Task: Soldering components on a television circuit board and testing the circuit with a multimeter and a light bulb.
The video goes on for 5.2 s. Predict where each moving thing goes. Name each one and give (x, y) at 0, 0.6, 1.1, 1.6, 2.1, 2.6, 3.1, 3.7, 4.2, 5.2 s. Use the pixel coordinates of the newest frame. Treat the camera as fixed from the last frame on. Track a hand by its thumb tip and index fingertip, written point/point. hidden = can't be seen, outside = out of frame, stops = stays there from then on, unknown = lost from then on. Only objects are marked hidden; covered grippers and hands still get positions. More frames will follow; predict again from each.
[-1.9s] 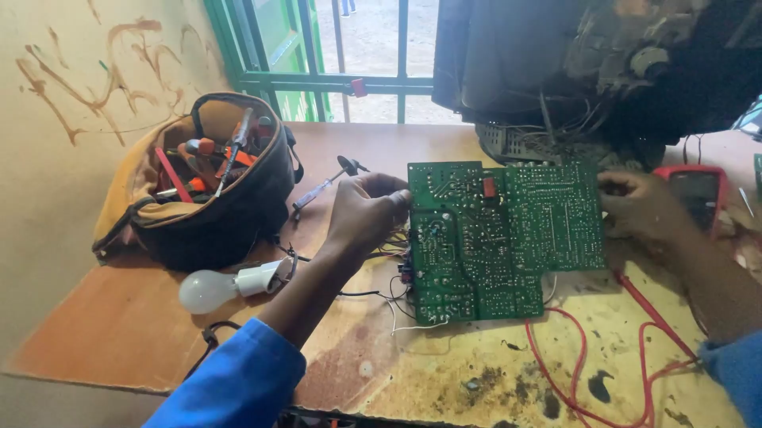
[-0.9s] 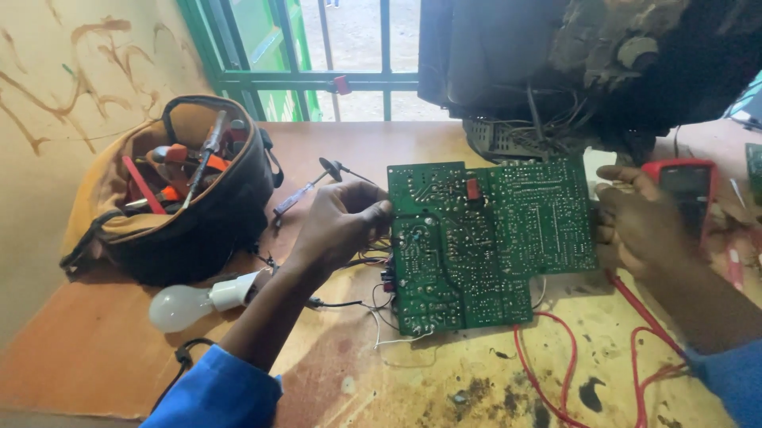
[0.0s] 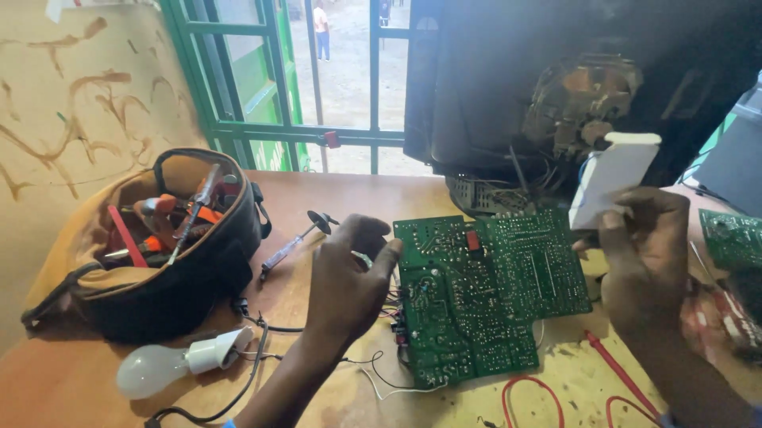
white module with wires: (613, 181) (425, 285) (360, 306) (353, 324) (343, 329) (348, 330) (398, 337) (658, 393) (677, 395) (644, 388)
left hand: (399, 242)/(393, 234) (395, 232)/(429, 222) (370, 250)/(391, 268) (372, 271)/(380, 283) (372, 283)/(375, 287) (376, 287)/(377, 296) (428, 279)/(425, 297) (700, 323)/(706, 326) (731, 317)/(721, 320) (692, 314)/(695, 318)
right hand: (609, 215)/(626, 199) (440, 300)/(416, 249) (415, 283)/(409, 245) (400, 268)/(401, 273) (404, 276)/(407, 297) (412, 270)/(415, 293) (477, 268)/(480, 294) outside outside outside

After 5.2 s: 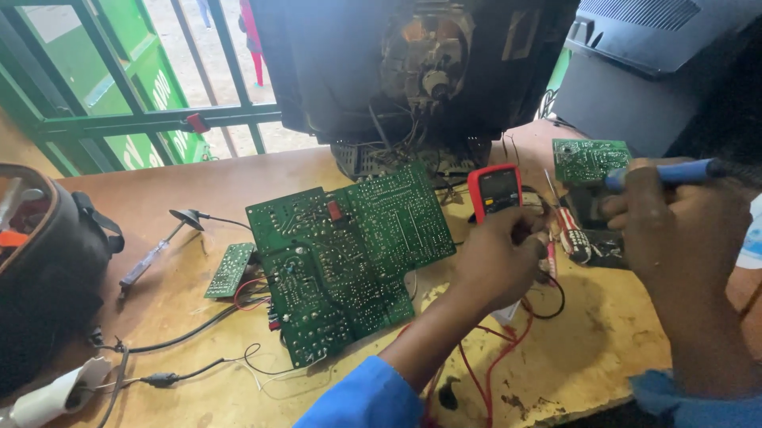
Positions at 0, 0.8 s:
white module with wires: (507, 309) (374, 317)
blue-handled soldering iron: (661, 175) (532, 162)
left hand: (535, 236)/(538, 239) (397, 254)/(407, 255)
right hand: (636, 157)/(612, 203) (560, 171)/(534, 149)

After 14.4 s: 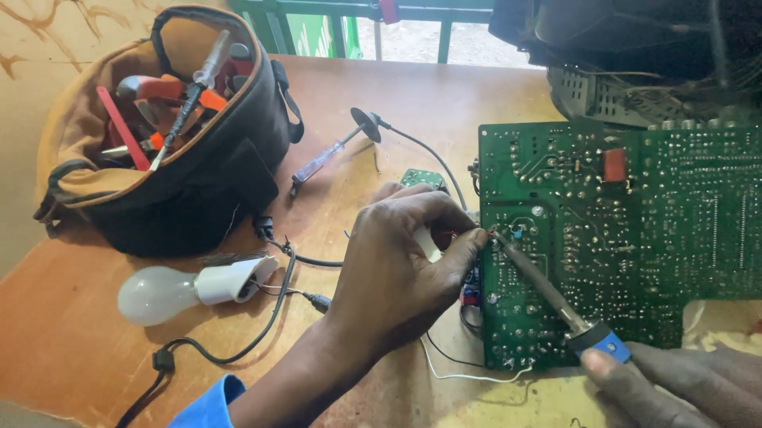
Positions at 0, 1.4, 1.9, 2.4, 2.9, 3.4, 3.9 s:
white module with wires: (426, 244) (429, 246) (429, 245) (427, 245) (427, 279) (412, 254) (404, 261)
blue-handled soldering iron: (592, 339) hidden hidden (604, 334) (601, 336) (616, 316) (629, 315)
left hand: (486, 234)/(474, 245) (486, 239)/(473, 255) (486, 238)/(472, 254) (483, 239)/(467, 256) (454, 198)/(445, 224) (439, 299)/(419, 223) (417, 271)/(400, 252)

